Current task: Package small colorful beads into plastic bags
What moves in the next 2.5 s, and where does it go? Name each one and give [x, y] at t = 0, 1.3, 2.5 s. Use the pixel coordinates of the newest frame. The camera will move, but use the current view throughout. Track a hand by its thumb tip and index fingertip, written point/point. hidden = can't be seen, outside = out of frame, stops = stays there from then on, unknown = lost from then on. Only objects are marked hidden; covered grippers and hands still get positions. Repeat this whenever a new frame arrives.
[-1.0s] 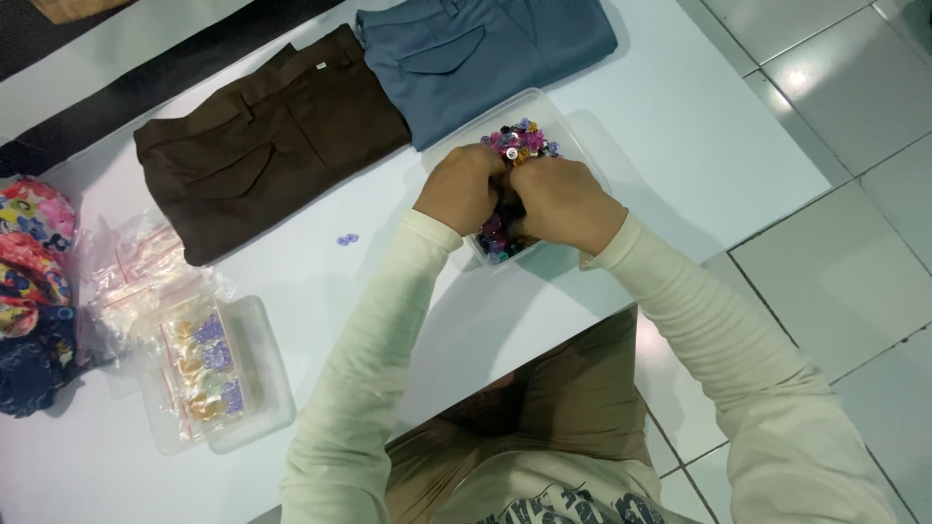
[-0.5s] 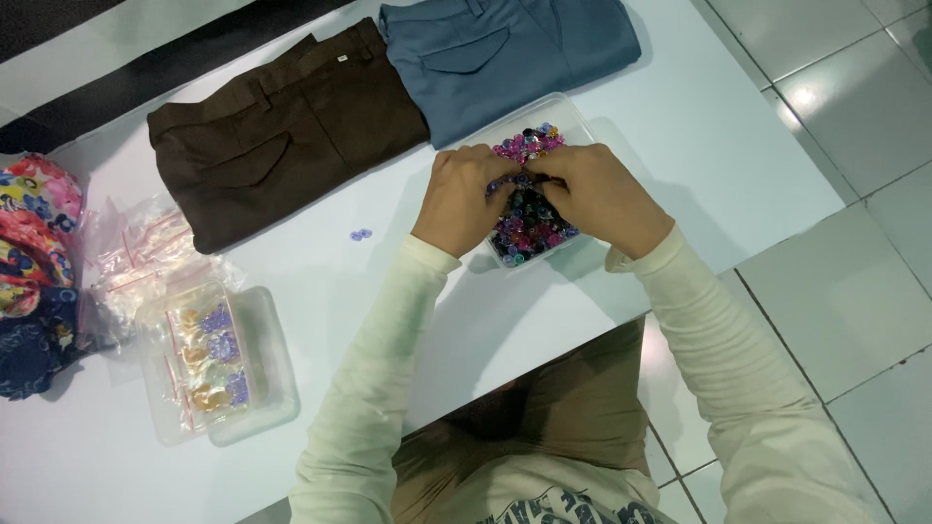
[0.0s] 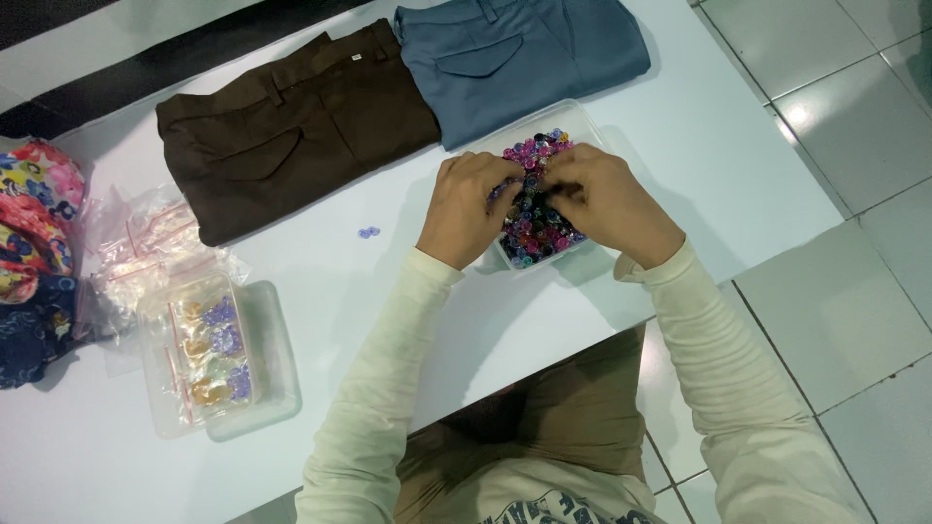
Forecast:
small purple beads: [501, 191] [485, 196] [349, 249]
left hand: [515, 187]/[524, 177] [503, 182]/[506, 173] [353, 255]/[349, 251]
right hand: [553, 202]/[540, 184] [547, 180]/[539, 180] [356, 253]/[350, 244]

